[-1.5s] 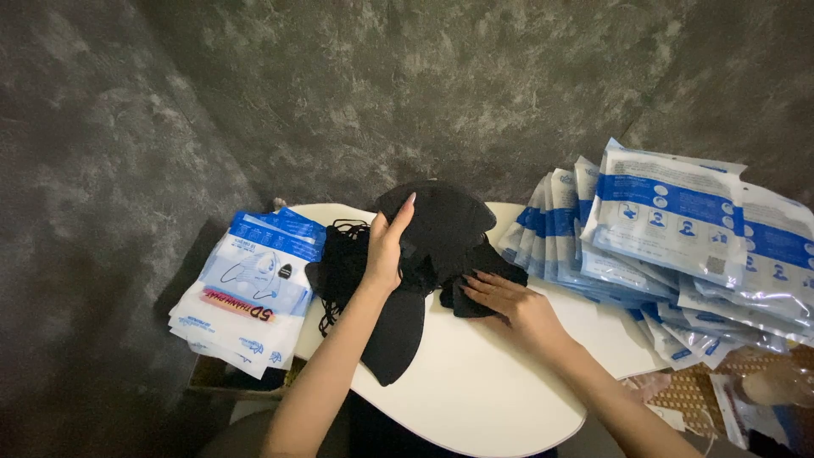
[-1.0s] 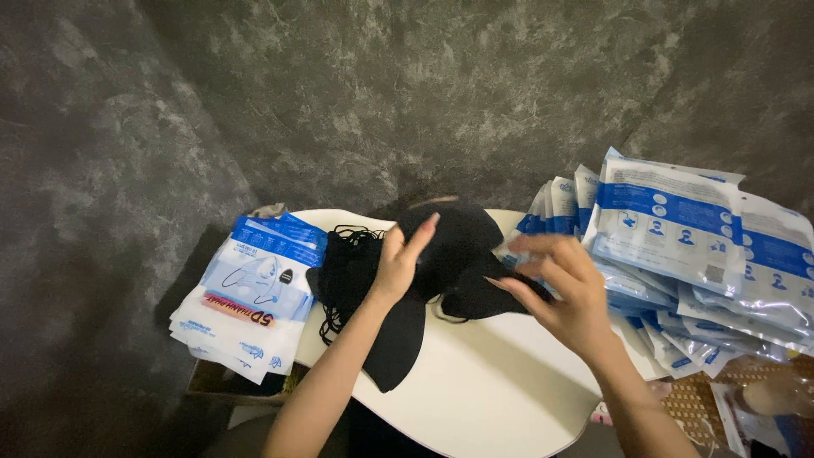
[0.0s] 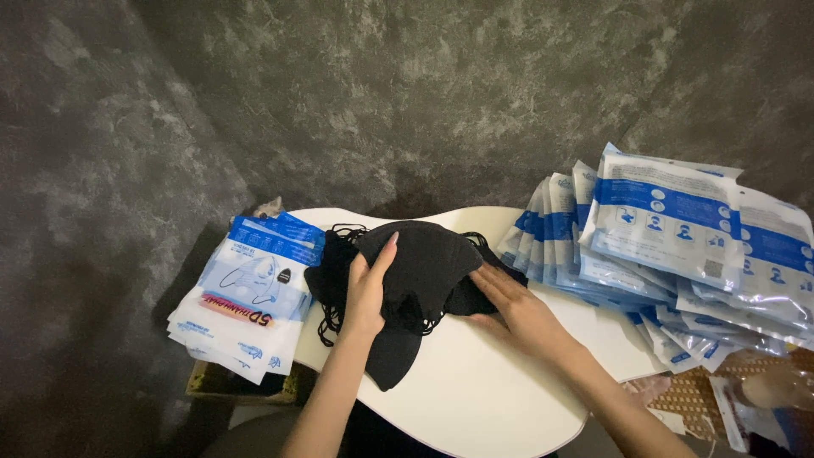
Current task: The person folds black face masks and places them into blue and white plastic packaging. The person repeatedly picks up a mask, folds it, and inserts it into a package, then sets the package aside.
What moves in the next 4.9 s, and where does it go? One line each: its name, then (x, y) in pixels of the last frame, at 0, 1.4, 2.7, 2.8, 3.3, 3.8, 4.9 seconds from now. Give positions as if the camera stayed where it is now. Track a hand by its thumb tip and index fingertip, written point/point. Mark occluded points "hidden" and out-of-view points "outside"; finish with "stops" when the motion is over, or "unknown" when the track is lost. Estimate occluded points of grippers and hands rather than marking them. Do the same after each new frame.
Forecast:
stack of black face masks: (421, 267) (437, 244) (431, 241) (430, 236) (446, 259) (428, 240) (446, 257)
left hand: (394, 243)/(394, 241) (418, 222)/(412, 221) (413, 222)/(411, 213) (418, 220)/(416, 212) (442, 231)/(450, 221) (405, 215)/(405, 209) (425, 236)/(428, 226)
right hand: (471, 313)/(471, 273) (515, 243)/(521, 223) (483, 287)/(484, 284) (489, 278)/(495, 283) (446, 216)/(464, 224) (479, 317)/(476, 286) (453, 225)/(468, 228)

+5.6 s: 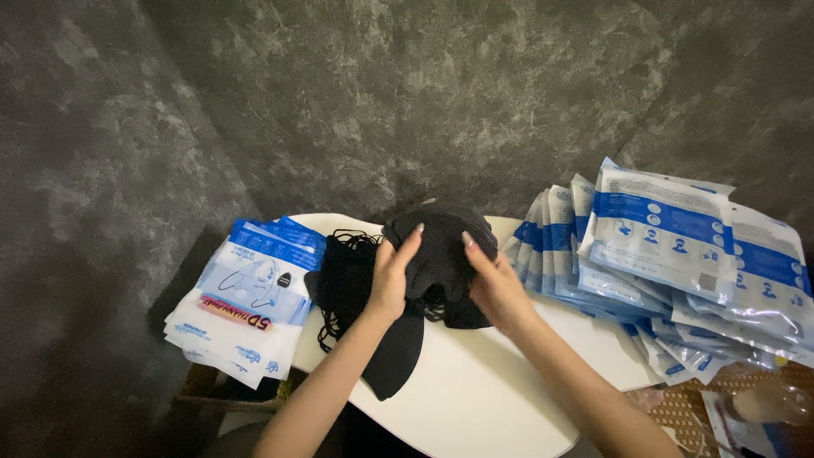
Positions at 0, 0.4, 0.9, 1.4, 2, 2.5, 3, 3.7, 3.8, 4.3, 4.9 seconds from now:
stack of black face masks: (440, 254) (439, 278) (443, 286) (452, 291) (451, 293) (456, 272) (455, 279) (447, 268) (448, 267) (454, 267) (465, 269)
left hand: (418, 232)/(419, 226) (441, 263)/(441, 223) (451, 272)/(440, 218) (464, 274)/(453, 222) (466, 278)/(458, 247) (440, 235)/(446, 229) (448, 244)/(456, 239) (432, 235)/(428, 227) (433, 237)/(430, 227) (447, 240)/(440, 223) (295, 336)/(291, 280)
right hand: (456, 232)/(452, 225) (460, 260)/(446, 253) (444, 242)/(455, 261) (458, 246)/(432, 269) (454, 252)/(443, 258) (474, 264)/(504, 212) (466, 279)/(465, 254) (470, 262)/(468, 234) (463, 264)/(461, 244) (462, 254)/(458, 242) (473, 252)/(466, 242)

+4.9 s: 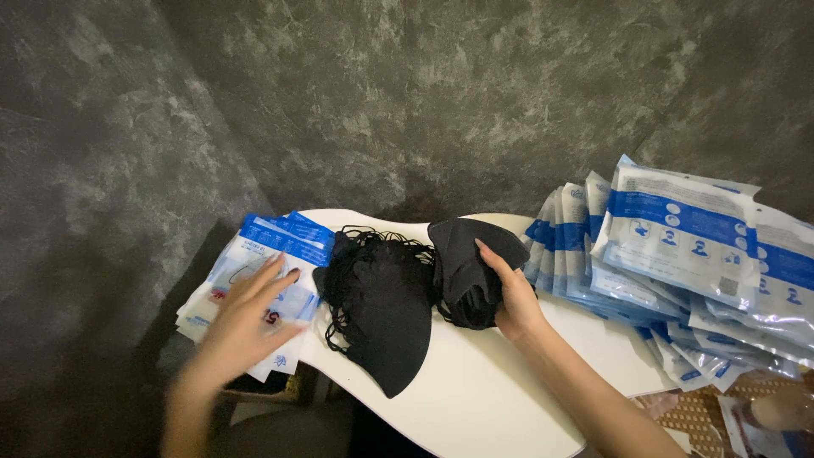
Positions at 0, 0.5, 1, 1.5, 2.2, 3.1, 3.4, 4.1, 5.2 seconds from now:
blue and white plastic mask package: (257, 290) (254, 304) (253, 311) (229, 269) (452, 206) (442, 200) (432, 204) (420, 220) (448, 213)
left hand: (301, 330)/(298, 275) (241, 374)/(257, 304) (233, 352)/(233, 352) (200, 280)/(207, 275) (472, 261)/(473, 217) (458, 249)/(461, 229) (432, 237)/(430, 233) (415, 248)/(409, 197) (420, 231)/(424, 201)

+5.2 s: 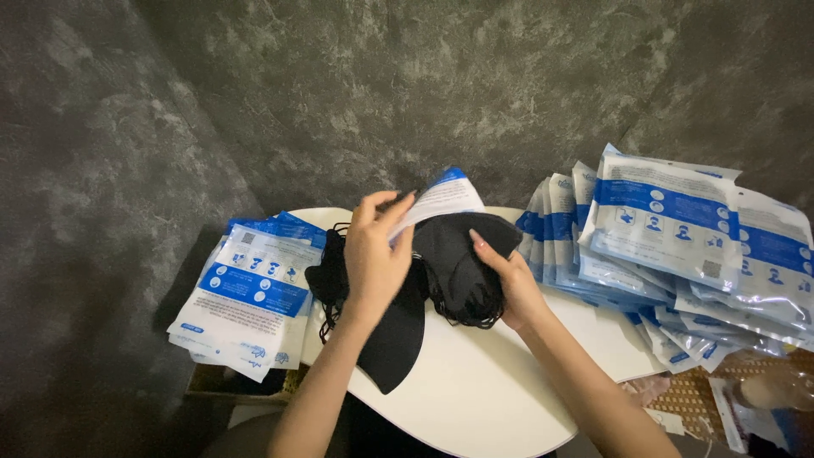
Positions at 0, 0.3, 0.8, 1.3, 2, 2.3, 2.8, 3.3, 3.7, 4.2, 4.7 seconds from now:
stack of black face masks: (464, 262) (478, 250) (482, 241) (480, 240) (461, 252) (470, 252) (462, 247) (464, 243) hidden hidden hidden
blue and white plastic mask package: (435, 207) (431, 201) (406, 199) (420, 177) (386, 189) (400, 209) (390, 204) (401, 208) (421, 215) (420, 212) (411, 219)
left hand: (409, 227)/(411, 197) (419, 241)/(415, 200) (434, 247)/(432, 202) (407, 256)/(337, 220) (409, 225)/(386, 203) (439, 243)/(414, 219) (429, 241)/(404, 216) (437, 246)/(410, 221) (464, 260)/(441, 230) (462, 267)/(439, 231) (444, 256)/(424, 231)
right hand: (475, 237)/(470, 227) (482, 223)/(481, 217) (471, 192)/(470, 207) (485, 203)/(478, 199) (454, 240)/(460, 221) (476, 245)/(481, 248) (456, 237)/(468, 258) (464, 243)/(468, 251) (460, 235)/(460, 238) (450, 234)/(451, 230) (454, 240)/(447, 235)

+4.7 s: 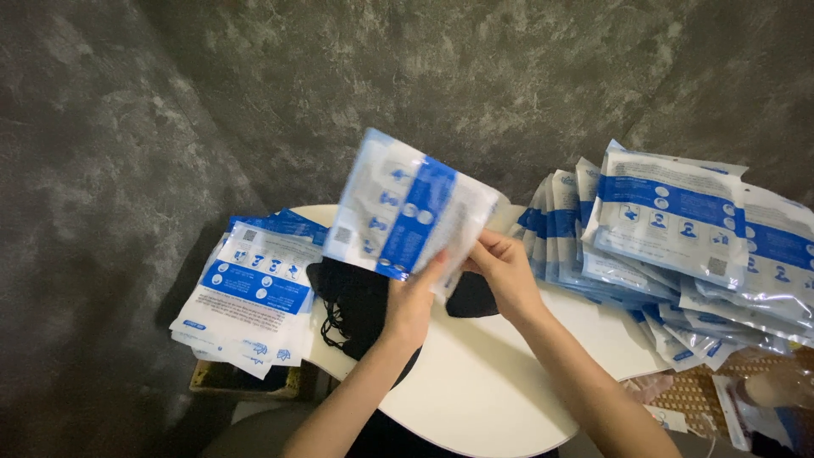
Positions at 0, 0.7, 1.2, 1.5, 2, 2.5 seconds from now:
blue and white plastic mask package: (413, 214) (452, 253) (464, 317) (460, 295) (454, 304) (452, 287)
left hand: (446, 251)/(426, 226) (457, 379)/(439, 403) (442, 270)/(436, 239) (440, 259)/(442, 257) (448, 268)/(442, 262) (432, 266)/(433, 274)
right hand: (456, 235)/(449, 230) (508, 226)/(518, 242) (482, 281)/(493, 293) (499, 261)/(490, 241) (487, 264)/(479, 267) (472, 290)/(472, 297)

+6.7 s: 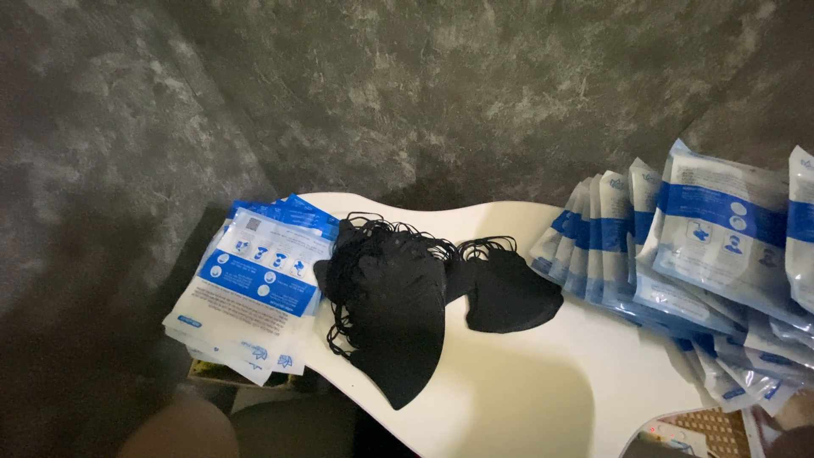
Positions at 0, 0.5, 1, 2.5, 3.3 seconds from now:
stack of black face masks: (394, 324) (394, 324) (394, 324) (497, 242) (481, 263)

